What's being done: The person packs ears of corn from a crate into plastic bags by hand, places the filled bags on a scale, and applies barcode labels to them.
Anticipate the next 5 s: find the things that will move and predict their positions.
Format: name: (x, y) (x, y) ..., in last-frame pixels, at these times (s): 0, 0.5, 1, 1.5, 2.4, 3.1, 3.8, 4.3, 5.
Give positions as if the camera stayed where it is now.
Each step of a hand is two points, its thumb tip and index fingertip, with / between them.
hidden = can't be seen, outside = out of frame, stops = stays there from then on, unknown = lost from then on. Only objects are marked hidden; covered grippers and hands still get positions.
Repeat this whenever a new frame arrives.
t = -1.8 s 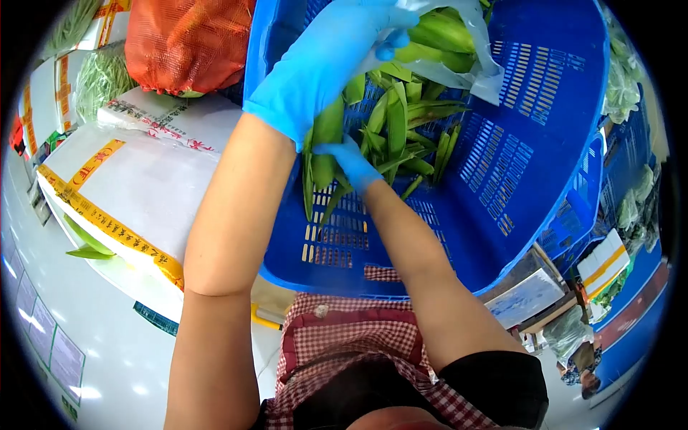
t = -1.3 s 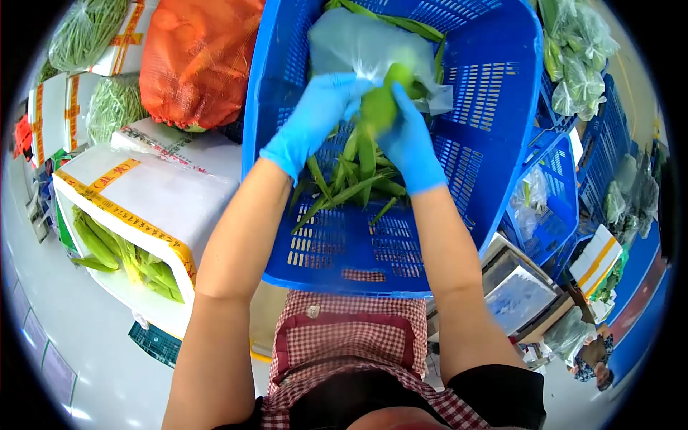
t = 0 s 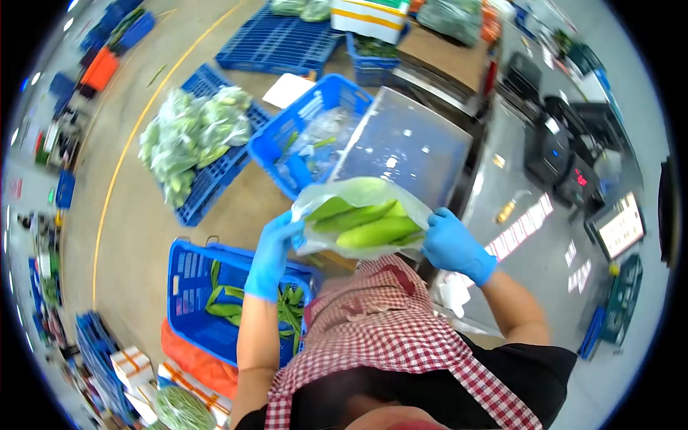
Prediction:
clear plastic bag of corn: (360, 218) (400, 183) (401, 189) (394, 192) (397, 171) (392, 171) (389, 181) (400, 179) (411, 186)
green ear of corn: (378, 232) (415, 203) (383, 204) (377, 210) (393, 185) hidden hidden hidden hidden
left hand: (296, 223)/(304, 217) (365, 170)/(362, 172) (350, 185)/(349, 190) (347, 195)/(348, 202) (380, 175)/(394, 161) (398, 164)/(403, 165) (374, 172)/(380, 177) (403, 187)/(409, 174) (405, 191)/(408, 176)
right hand: (431, 250)/(435, 248) (441, 218)/(450, 210) (435, 234)/(449, 235) (428, 233)/(423, 234) (427, 176)/(414, 166) (417, 155)/(418, 155) (430, 184)/(433, 188) (408, 175)/(404, 171) (400, 177)/(405, 180)

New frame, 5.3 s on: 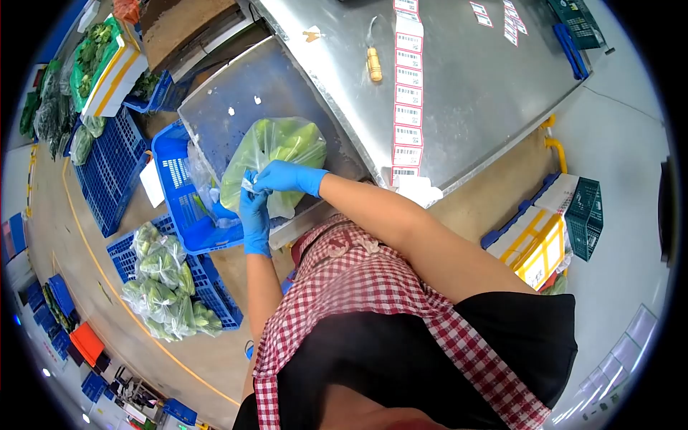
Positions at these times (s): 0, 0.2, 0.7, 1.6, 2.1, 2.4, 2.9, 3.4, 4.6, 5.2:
clear plastic bag of corn: (275, 163) (275, 163) (268, 170) (272, 172) (279, 169) (279, 169) (279, 169) (279, 169) (279, 169) (268, 178)
strip of barcode labels: (409, 97) (409, 97) (409, 97) (409, 97) (409, 104) (410, 116) (409, 114) (416, 112) (416, 106) (407, 80)
single barcode label: (404, 176) (404, 176) hidden hidden (403, 173) (410, 200) (411, 181) (417, 186) (461, 119) hidden
left hand: (267, 192)/(252, 171) (268, 192)/(255, 169) (269, 183)/(262, 168) (251, 200)/(247, 195) (391, 171)/(393, 192) (407, 201)/(413, 189) (406, 200)/(409, 192) (410, 202)/(412, 194) (408, 197)/(405, 195) (296, 283)/(296, 282)
right hand: (255, 184)/(262, 188) (263, 176)/(265, 188) (263, 180)/(269, 179) (304, 146)/(298, 131) (420, 191)/(414, 192) (423, 214)/(418, 211) (425, 199)/(423, 197) (422, 199)/(421, 186) (460, 126)/(458, 128) (284, 144)/(284, 137)

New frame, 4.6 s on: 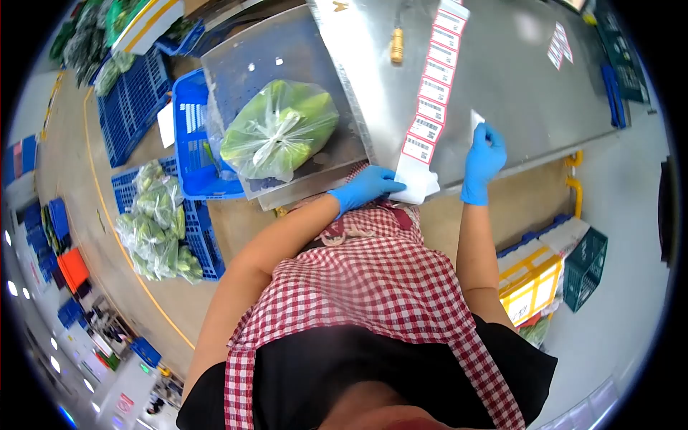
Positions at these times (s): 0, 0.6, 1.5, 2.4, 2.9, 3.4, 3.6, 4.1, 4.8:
clear plastic bag of corn: (279, 130) (270, 138) (175, 188) (119, 285) (119, 285) hidden hidden hidden hidden
large blue crate with loose husks: (190, 300) (190, 300) (237, 341) (277, 319) (290, 314) (294, 308) (294, 308) (287, 320) (281, 352)
strip of barcode labels: (433, 97) (427, 67) hidden hidden hidden hidden hidden hidden hidden
left hand: (401, 188)/(399, 186) (270, 247)/(271, 247) (264, 279)/(269, 274) (315, 282)/(321, 280) (346, 295)/(348, 291) (379, 294)/(380, 285) (365, 324)/(373, 313) (348, 338)/(358, 335) (336, 379)/(326, 370)
right hand: (473, 127)/(472, 129) (290, 106)/(292, 100) (140, 202)/(138, 195) (269, 185)/(273, 183) (288, 218)/(289, 216) (297, 257)/(298, 252) (300, 296)/(290, 298) (327, 318)/(324, 312) (268, 407)/(265, 405)

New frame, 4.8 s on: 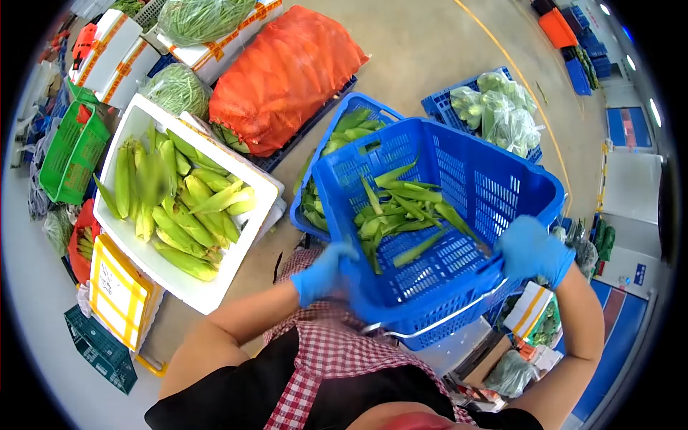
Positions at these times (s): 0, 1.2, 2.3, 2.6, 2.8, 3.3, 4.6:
large blue crate with loose husks: (435, 226) (439, 207) (470, 245) (489, 212) (505, 143) (412, 12) (412, 12)
left hand: (357, 251)/(372, 241) (348, 236)/(352, 244) (368, 251)/(378, 246) (383, 248)/(396, 228) (415, 154)/(431, 124) (314, 161)/(312, 153) (263, 233)/(253, 215)
right hand: (510, 261)/(511, 254) (457, 113)/(455, 84) (579, 297)/(571, 283) (560, 358)/(562, 343) (569, 326)/(572, 312) (404, 253)/(405, 238) (390, 310)/(386, 311)

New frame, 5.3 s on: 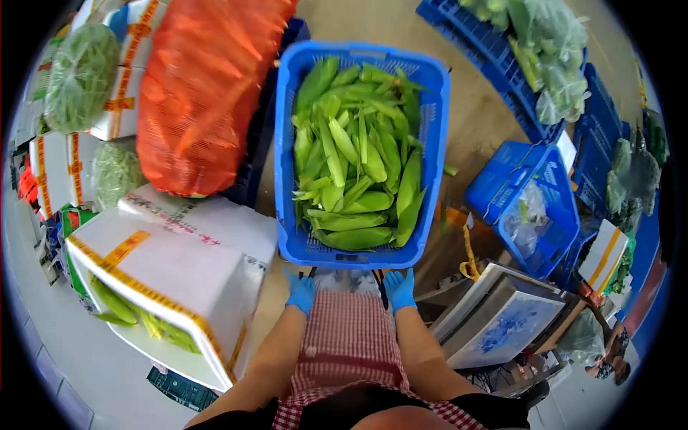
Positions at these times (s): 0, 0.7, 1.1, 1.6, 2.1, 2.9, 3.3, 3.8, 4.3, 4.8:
shallow blue crate of corn: (360, 156) (360, 156) (374, 92) (378, 62) stops
translucent plastic bag: hidden hidden hidden hidden hidden (376, 396) outside outside outside (408, 380)
green ear of corn: (409, 185) (414, 174) (427, 107) hidden hidden hidden hidden hidden (426, 100) (426, 100)
green ear of corn: (358, 238) (359, 225) (369, 161) hidden hidden hidden hidden hidden (367, 147) (367, 147)
green ear of corn: (350, 221) (355, 210) (363, 140) hidden hidden hidden hidden hidden hidden (359, 127)
green ear of corn: (368, 202) (370, 190) (382, 122) hidden hidden hidden hidden hidden hidden (382, 109)
left hand: (286, 269)/(300, 271) (307, 234)/(309, 226) (322, 173)/(321, 163) (349, 342)/(350, 336) (320, 371)/(318, 372) (298, 412)/(297, 406) outside outside outside (303, 382)/(310, 373)
right hand: (408, 268)/(396, 269) (402, 252)/(385, 236) (412, 197)/(390, 186) (416, 401)/(410, 390) (361, 406)/(360, 401) (373, 400)/(372, 397) outside outside outside (478, 374)/(476, 375)

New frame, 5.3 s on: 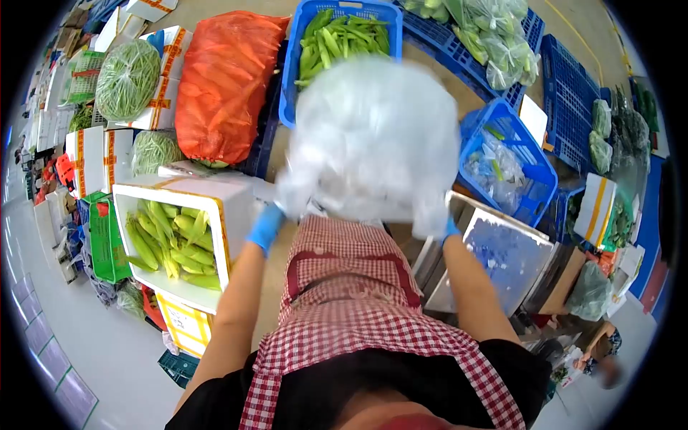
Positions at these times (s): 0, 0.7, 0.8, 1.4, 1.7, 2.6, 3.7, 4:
translucent plastic bag: (371, 145) (337, 197) (343, 189) (327, 141) (317, 136) (315, 129) (312, 128) (310, 125)
green ear of corn: (383, 83) (383, 83) (383, 83) (386, 81) (371, 133) (329, 133) hidden hidden
green ear of corn: (339, 118) (339, 118) (339, 118) (339, 118) (339, 118) (330, 118) (315, 132) hidden
green ear of corn: (334, 107) (334, 107) (334, 107) (334, 107) (334, 107) (334, 107) (340, 119) (321, 137)
green ear of corn: (347, 92) (347, 92) (347, 92) (347, 92) (347, 92) (347, 92) (347, 92) (329, 107)
left hand: (282, 201)/(285, 192) (310, 231)/(307, 244) (312, 212)/(312, 225) (315, 158)/(316, 159) (301, 144)/(308, 147) (292, 130)/(302, 133) (295, 131)/(303, 133) (293, 124)/(303, 130)
right hand: (431, 218)/(435, 217) (420, 215)/(425, 220) (422, 210)/(427, 212) (366, 87)/(380, 90) (344, 144)/(346, 134) (347, 118)/(342, 108) (332, 119)/(337, 120) (331, 109)/(333, 103)

